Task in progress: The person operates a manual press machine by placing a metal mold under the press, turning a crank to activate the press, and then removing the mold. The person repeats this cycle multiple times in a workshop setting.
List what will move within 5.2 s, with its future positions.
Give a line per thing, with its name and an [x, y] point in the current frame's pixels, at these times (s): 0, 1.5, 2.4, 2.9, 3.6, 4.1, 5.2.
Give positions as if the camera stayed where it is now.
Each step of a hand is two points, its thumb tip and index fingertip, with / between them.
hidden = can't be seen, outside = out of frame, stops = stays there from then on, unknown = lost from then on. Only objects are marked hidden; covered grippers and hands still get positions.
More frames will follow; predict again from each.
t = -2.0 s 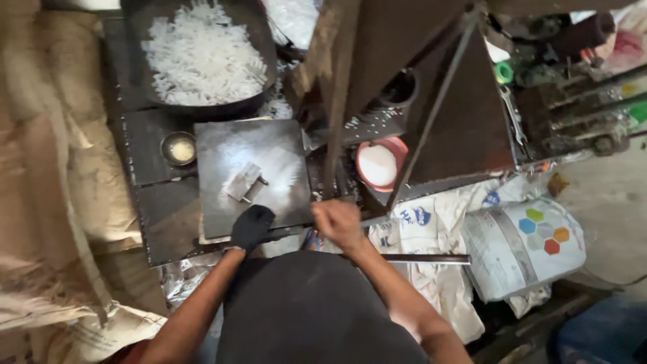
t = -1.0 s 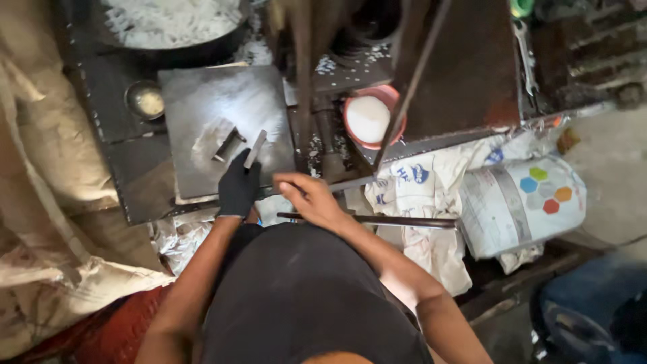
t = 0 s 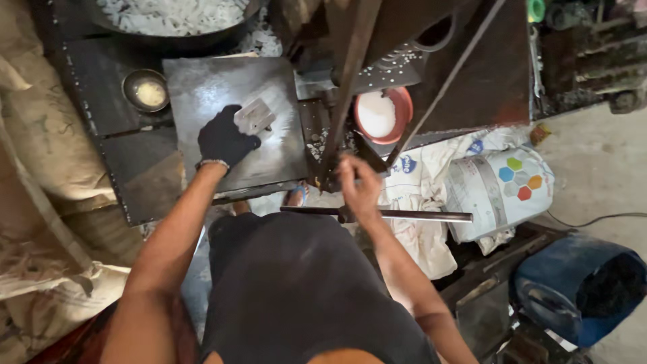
metal mold block with guide pins: [254, 116] hidden hidden hidden [333, 85] stops
steel T-bar crank handle: [346, 213] [351, 213] [344, 213] [342, 214] [369, 212] stops
left hand: [258, 141]/[240, 108] [265, 112]/[271, 113] [280, 231]/[271, 229] [284, 238]/[278, 227] [341, 133]/[345, 135] [335, 134]/[339, 136] [338, 133]/[344, 137]
right hand: [345, 163]/[343, 156] [369, 187]/[373, 185] [456, 192]/[439, 182] [448, 171]/[426, 179] outside outside outside

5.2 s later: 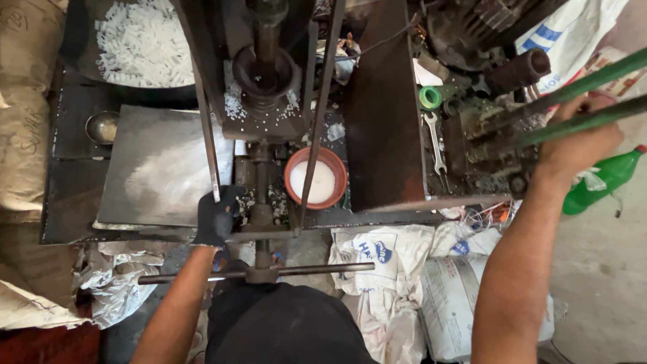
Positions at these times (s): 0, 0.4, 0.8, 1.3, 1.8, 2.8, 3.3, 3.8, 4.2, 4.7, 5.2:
metal mold block with guide pins: [242, 148] [242, 148] [242, 148] [242, 148] hidden hidden hidden [219, 131] [147, 158] [149, 163] [138, 161]
flat metal mold end plate: hidden hidden hidden hidden hidden hidden hidden hidden [162, 171] [165, 175] [176, 188]
black control lever: [554, 145] [562, 189] [560, 188] [569, 177] hidden hidden hidden hidden hidden hidden hidden
left hand: [234, 187]/[243, 193] [230, 186]/[238, 190] [210, 219]/[211, 206] [193, 276]/[188, 274] [201, 278]/[196, 274] [137, 254]/[138, 260] [241, 153]/[233, 139] [222, 146]/[212, 128] [159, 178]/[138, 155] [122, 216]/[129, 213] [176, 197]/[174, 182]
right hand: [577, 101]/[576, 108] [587, 173]/[579, 190] [598, 178]/[584, 193] [384, 250]/[370, 252] [392, 253]/[381, 265] [147, 264]/[152, 263] [284, 149]/[280, 148] [281, 153]/[277, 155] [193, 205]/[194, 203] [148, 192]/[185, 159] [169, 214]/[177, 198]

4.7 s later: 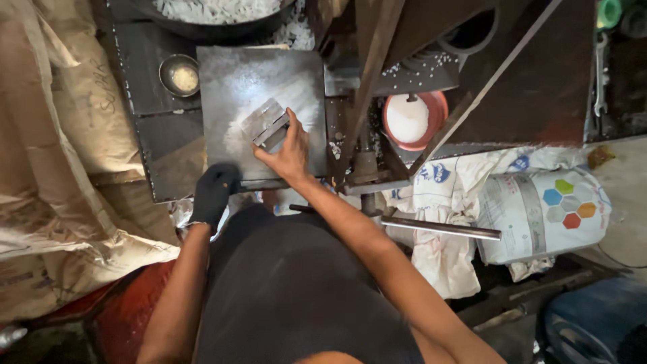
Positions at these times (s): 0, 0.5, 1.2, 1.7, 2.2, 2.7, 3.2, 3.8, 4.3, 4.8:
metal mold block with guide pins: [263, 120] [263, 124] [263, 124] [260, 138] [288, 146] [303, 140] [257, 123] [263, 129] [256, 129] [249, 126]
flat metal mold end plate: [272, 130] [289, 145] hidden hidden hidden hidden hidden hidden hidden hidden
white molded plastic pieces: hidden hidden hidden hidden hidden hidden hidden [272, 138] [276, 68] hidden
left hand: [231, 176]/[235, 171] [292, 155]/[285, 138] [332, 91]/[325, 85] [268, 166]/[252, 108] [286, 127]/[294, 119] [300, 154]/[312, 115] [252, 110]/[244, 90] [243, 102]/[249, 101] [244, 156]/[221, 124] [259, 138]/[238, 124]
right hand: [256, 150]/[292, 110] [310, 182]/[312, 162] [382, 152]/[385, 149] [377, 156]/[379, 152] [383, 156]/[386, 152] [380, 155]/[382, 151] [318, 167]/[315, 161] [281, 144]/[278, 146] [293, 94]/[287, 92] [257, 111]/[251, 105]

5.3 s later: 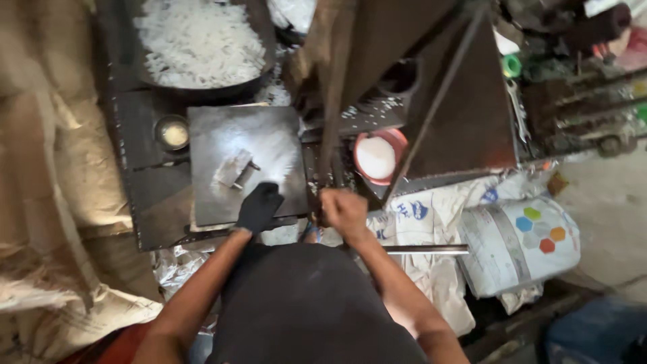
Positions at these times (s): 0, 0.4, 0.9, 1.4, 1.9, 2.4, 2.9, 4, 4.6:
metal mold block with guide pins: [234, 170] [234, 170] [234, 170] [238, 163] [240, 166] [272, 138] [306, 113] [301, 123] [301, 123]
flat metal mold end plate: hidden hidden [270, 175] [257, 173] [250, 171] [279, 145] [308, 121] hidden hidden
steel T-bar crank handle: [351, 249] [351, 249] [351, 249] [351, 249] [351, 249] [351, 249] [351, 249] [345, 246] [338, 253]
left hand: [281, 196]/[274, 185] [310, 140]/[302, 130] [268, 192]/[259, 181] [229, 161]/[226, 153] [244, 182]/[224, 162] [274, 159]/[260, 133] [302, 127]/[289, 112] [254, 204]/[259, 205] [277, 272]/[276, 265]
right hand: [323, 194]/[324, 196] [353, 183]/[355, 183] [307, 209]/[306, 200] [249, 179]/[264, 157] [295, 207]/[292, 202] [355, 177]/[358, 173] [352, 174]/[355, 171] [381, 243]/[385, 231] [418, 240]/[400, 231]

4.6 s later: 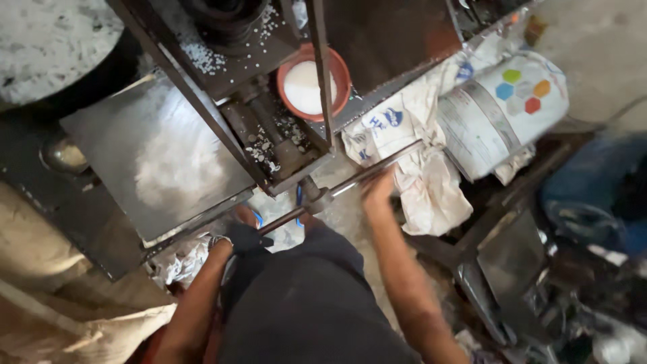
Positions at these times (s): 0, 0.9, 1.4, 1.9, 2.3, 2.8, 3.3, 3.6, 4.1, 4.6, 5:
steel T-bar crank handle: [317, 201] [331, 198] [324, 192] [324, 192] [324, 192] [324, 192] [324, 192] [324, 192] [323, 190] [325, 184] [301, 188]
left hand: [262, 237]/[261, 229] [261, 196]/[254, 177] [268, 133]/[270, 126] [255, 127]/[266, 130] [259, 123]/[269, 126] [256, 123]/[267, 127] [255, 124]/[265, 127] [258, 132]/[251, 130] [261, 223]/[252, 223] [267, 226]/[256, 224] [261, 213]/[255, 209]
right hand: [397, 164]/[378, 160] [420, 109]/[406, 126] outside outside outside outside outside outside [441, 100]/[427, 107] [434, 113]/[428, 128] [361, 224]/[377, 226]

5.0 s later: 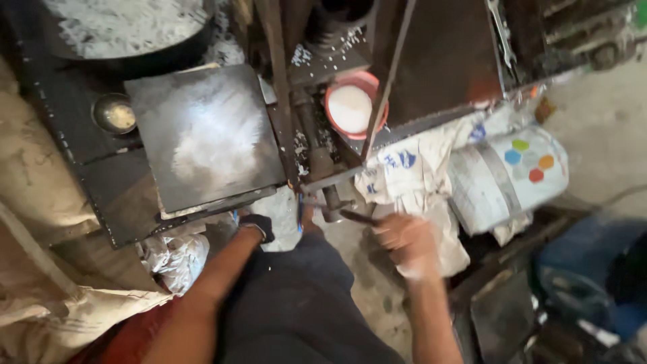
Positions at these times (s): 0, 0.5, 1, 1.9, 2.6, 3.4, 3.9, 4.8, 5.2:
metal mold block with guide pins: [268, 91] hidden hidden [242, 97] [201, 150] [202, 150] [202, 150] [208, 157] [241, 153]
flat metal mold end plate: hidden hidden hidden hidden [214, 158] [243, 147] hidden hidden hidden
left hand: [272, 232]/[266, 228] [223, 193]/[227, 190] [266, 147]/[262, 145] [243, 116]/[223, 94] [173, 189]/[179, 187] [249, 156]/[237, 145] [273, 103]/[269, 97] [218, 163]/[206, 142] [251, 173]/[233, 132]
right hand: [395, 251]/[405, 256] [234, 240]/[237, 236] [331, 113]/[332, 115] [330, 89]/[330, 87] [199, 178]/[227, 130] [294, 173]/[293, 167] [318, 147]/[321, 144] stops

